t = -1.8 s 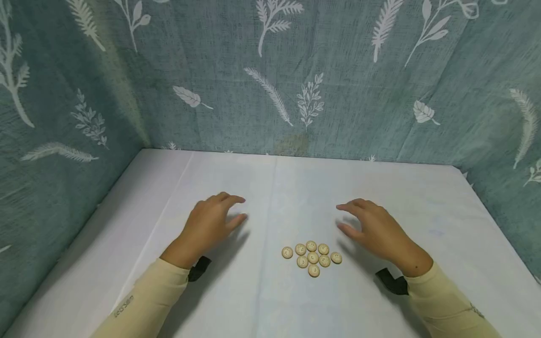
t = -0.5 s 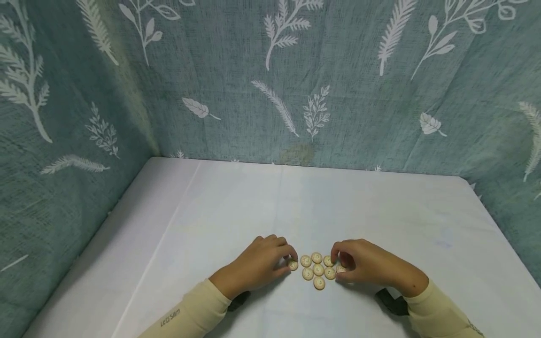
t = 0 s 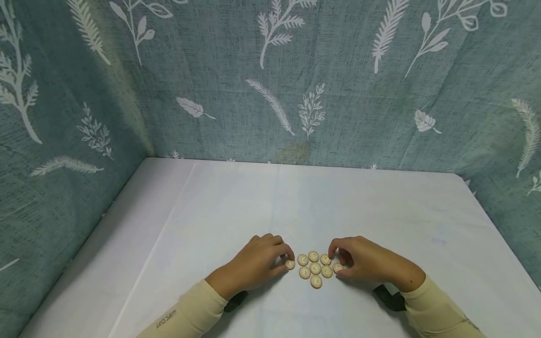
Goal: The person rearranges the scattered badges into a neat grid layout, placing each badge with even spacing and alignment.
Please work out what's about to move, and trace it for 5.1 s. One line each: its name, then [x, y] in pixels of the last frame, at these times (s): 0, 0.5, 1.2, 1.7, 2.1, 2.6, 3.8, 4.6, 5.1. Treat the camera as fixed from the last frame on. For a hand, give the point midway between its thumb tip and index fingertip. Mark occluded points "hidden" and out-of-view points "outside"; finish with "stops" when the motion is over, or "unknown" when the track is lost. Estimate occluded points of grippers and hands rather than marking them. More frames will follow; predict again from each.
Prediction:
round cream badge: [337, 268] [337, 268] [337, 267] [336, 266] [336, 262] [340, 251] [342, 241] [340, 237] [340, 236]
right hand: [325, 265] [327, 268] [327, 267] [327, 267] [326, 263] [331, 253] [333, 243] [333, 238] [333, 237]

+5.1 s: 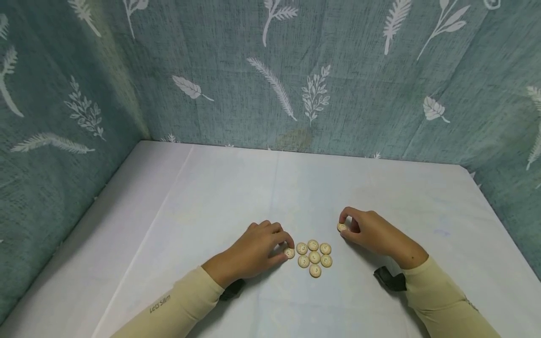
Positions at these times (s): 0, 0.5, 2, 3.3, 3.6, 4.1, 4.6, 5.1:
right hand: [334, 228] [333, 227] [319, 246] stops

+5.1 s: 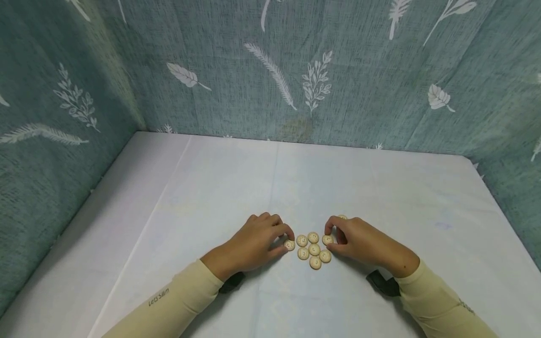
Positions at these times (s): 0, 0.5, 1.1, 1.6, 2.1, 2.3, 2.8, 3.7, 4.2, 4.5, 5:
round cream badge: [328, 239] [328, 240] [330, 240] [334, 237] [336, 235] [337, 233] [340, 230] [344, 227] [348, 224] [350, 223] [353, 221]
right hand: [321, 241] [321, 241] [323, 241] [327, 238] [329, 236] [330, 234] [334, 232] [336, 228] [340, 225] [342, 223] [345, 222]

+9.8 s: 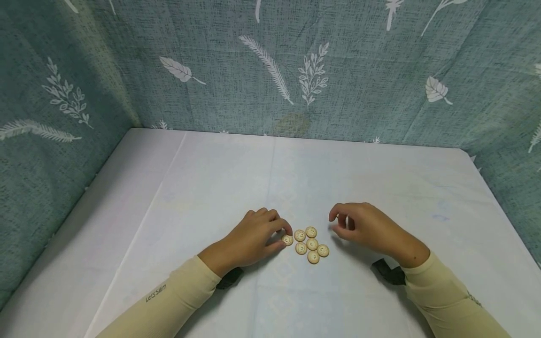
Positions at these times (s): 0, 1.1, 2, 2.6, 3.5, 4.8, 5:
right hand: [325, 227] [316, 250] stops

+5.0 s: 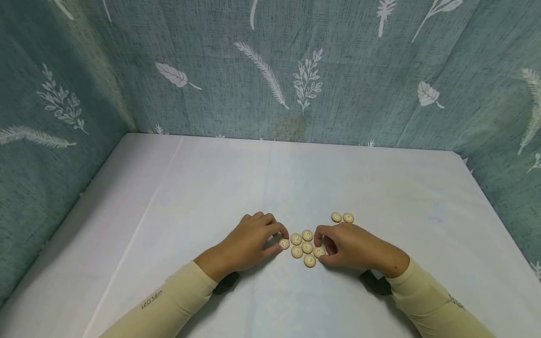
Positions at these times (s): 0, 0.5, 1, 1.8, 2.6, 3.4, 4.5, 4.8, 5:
round cream badge: [320, 253] [319, 253] [319, 252] [319, 251] [322, 247] [325, 242] [328, 239] stops

